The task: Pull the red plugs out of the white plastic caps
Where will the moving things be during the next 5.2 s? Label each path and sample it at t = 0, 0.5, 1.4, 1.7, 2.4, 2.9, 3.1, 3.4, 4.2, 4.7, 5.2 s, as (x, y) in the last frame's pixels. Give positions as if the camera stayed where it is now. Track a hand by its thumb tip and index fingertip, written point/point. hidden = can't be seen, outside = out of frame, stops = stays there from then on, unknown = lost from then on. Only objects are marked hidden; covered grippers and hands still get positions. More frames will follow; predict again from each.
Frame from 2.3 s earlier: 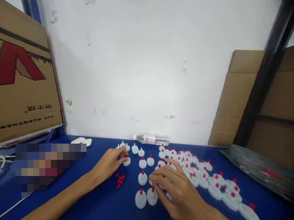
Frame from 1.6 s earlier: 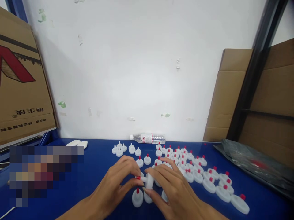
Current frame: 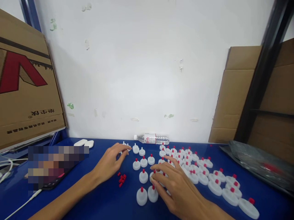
white plastic spout cap: (123, 155) (123, 156) (130, 154) (125, 161) (152, 178) (154, 175) (155, 175) (155, 174) (149, 181) (132, 163) (129, 167)
small red plug: hidden hidden hidden hidden hidden hidden (123, 166) (127, 169) (144, 182) (135, 170) (128, 161)
left hand: (128, 151)/(132, 149) (124, 152)/(125, 153) (127, 155)/(132, 151) (129, 156)/(126, 158) (139, 161)/(136, 164) (121, 177)/(120, 173) (127, 168)/(124, 168) (137, 164)/(140, 165) (142, 183)/(144, 194) (130, 157)/(127, 163) (130, 151)/(135, 147)
right hand: (157, 180)/(151, 183) (157, 182)/(153, 187) (157, 182)/(150, 184) (157, 181)/(148, 181) (154, 182)/(148, 174) (157, 182)/(151, 160) (158, 181)/(150, 161) (157, 180)/(149, 162) (157, 189)/(147, 182) (155, 185)/(147, 166) (156, 185)/(145, 171)

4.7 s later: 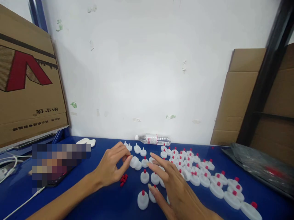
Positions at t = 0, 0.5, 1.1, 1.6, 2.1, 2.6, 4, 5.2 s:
white plastic spout cap: (137, 150) (137, 150) (134, 151) (134, 153) (139, 159) (154, 182) (155, 180) (154, 189)
small red plug: (136, 169) (130, 160) stops
small red plug: hidden hidden hidden hidden hidden hidden (145, 179) (144, 186)
left hand: (132, 156)/(129, 163) (132, 151)/(136, 146) (131, 152)/(133, 157) (129, 156)/(137, 151) (138, 159)/(141, 154) (136, 164)/(139, 166) (145, 180)/(152, 176) (146, 188)/(143, 195)
right hand: (157, 184)/(149, 166) (158, 184)/(147, 170) (156, 187)/(144, 175) (156, 188)/(144, 179) (156, 183)/(149, 165) (153, 188)/(149, 176) (155, 184)/(150, 172) (153, 196)/(149, 177)

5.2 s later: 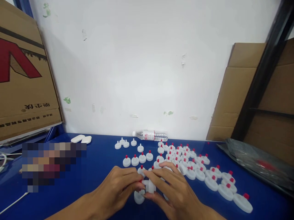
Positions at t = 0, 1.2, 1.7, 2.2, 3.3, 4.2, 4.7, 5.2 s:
white plastic spout cap: (150, 186) (142, 166) (132, 177) stops
white plastic spout cap: (140, 149) (140, 149) (140, 149) (140, 149) (155, 174) (153, 174) (154, 172) (153, 175)
small red plug: (141, 182) (135, 164) (132, 170) stops
small red plug: hidden hidden hidden hidden hidden hidden (143, 163) (144, 170)
left hand: (143, 184)/(139, 191) (136, 167)/(141, 162) (135, 173)/(132, 175) (131, 149)/(137, 146) (141, 157)/(144, 160) (129, 164)/(126, 167) (142, 162)/(144, 163) (147, 170)/(150, 177)
right hand: (149, 192)/(145, 173) (151, 182)/(146, 161) (146, 199)/(141, 189) (145, 199)/(142, 192) (152, 177)/(147, 164) (152, 178)/(147, 164) (152, 176)/(153, 170) (152, 178)/(151, 169)

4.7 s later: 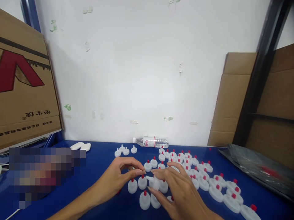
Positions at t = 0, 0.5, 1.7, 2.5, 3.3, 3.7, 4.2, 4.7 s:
white plastic spout cap: (155, 183) (154, 186) (130, 174) stops
white plastic spout cap: (118, 153) (118, 153) (118, 153) (123, 156) (153, 185) (152, 188) (153, 183) (154, 181)
small red plug: (144, 173) (145, 180) hidden (131, 169) stops
left hand: (143, 171)/(145, 173) (148, 180)/(151, 188) (132, 168)/(126, 175) (123, 152)/(122, 156) (125, 182)/(125, 181) (122, 191)/(124, 191) (142, 178)/(144, 180) (146, 178)/(150, 183)
right hand: (153, 187)/(155, 180) (154, 189)/(153, 179) (156, 182)/(150, 172) (155, 184)/(148, 178) (153, 189)/(150, 177) (153, 191)/(149, 179) (154, 184)/(148, 173) (154, 185)/(149, 172)

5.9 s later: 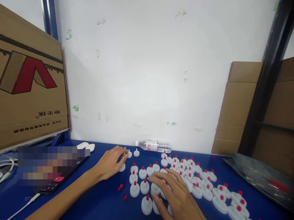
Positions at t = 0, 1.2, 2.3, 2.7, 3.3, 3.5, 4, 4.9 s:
white plastic spout cap: (129, 155) (157, 193) (155, 196) (155, 197) (154, 196) (151, 179) (115, 159) hidden
white plastic spout cap: (125, 151) (125, 151) (125, 151) (125, 151) (125, 151) (125, 151) (125, 151) (131, 157)
small red plug: hidden hidden (145, 189) (146, 191) (147, 192) (143, 176) hidden hidden
left hand: (128, 155)/(128, 158) (147, 183)/(145, 183) (150, 192)/(149, 192) (152, 194)/(151, 202) (153, 193)/(147, 209) (146, 175)/(148, 179) (117, 154)/(113, 159) (132, 153)/(135, 155)
right hand: (157, 190)/(149, 180) (156, 195)/(152, 184) (155, 198)/(154, 190) (156, 200)/(154, 190) (155, 201)/(152, 191) (152, 195)/(151, 171) (157, 193)/(147, 186) (158, 192)/(149, 180)

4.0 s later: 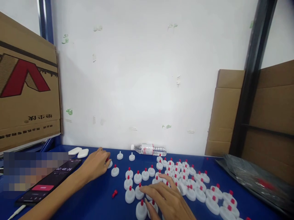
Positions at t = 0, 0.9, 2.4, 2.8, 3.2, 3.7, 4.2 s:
white plastic spout cap: (120, 156) (125, 161) (148, 194) (149, 192) (148, 193) (148, 197) (147, 188)
small red plug: (115, 193) (115, 193) (121, 185) (129, 186) (139, 189) (140, 190) (140, 182)
left hand: (111, 158)/(107, 164) (126, 157)/(130, 159) (119, 186)/(120, 190) (136, 180)/(140, 186) (139, 186)/(145, 192) (139, 192)/(135, 207) (138, 182)/(143, 186)
right hand: (150, 198)/(141, 190) (152, 197)/(143, 184) (150, 199)/(144, 185) (152, 196)/(144, 182) (154, 196)/(144, 184) (154, 201)/(143, 186) (149, 197)/(144, 173)

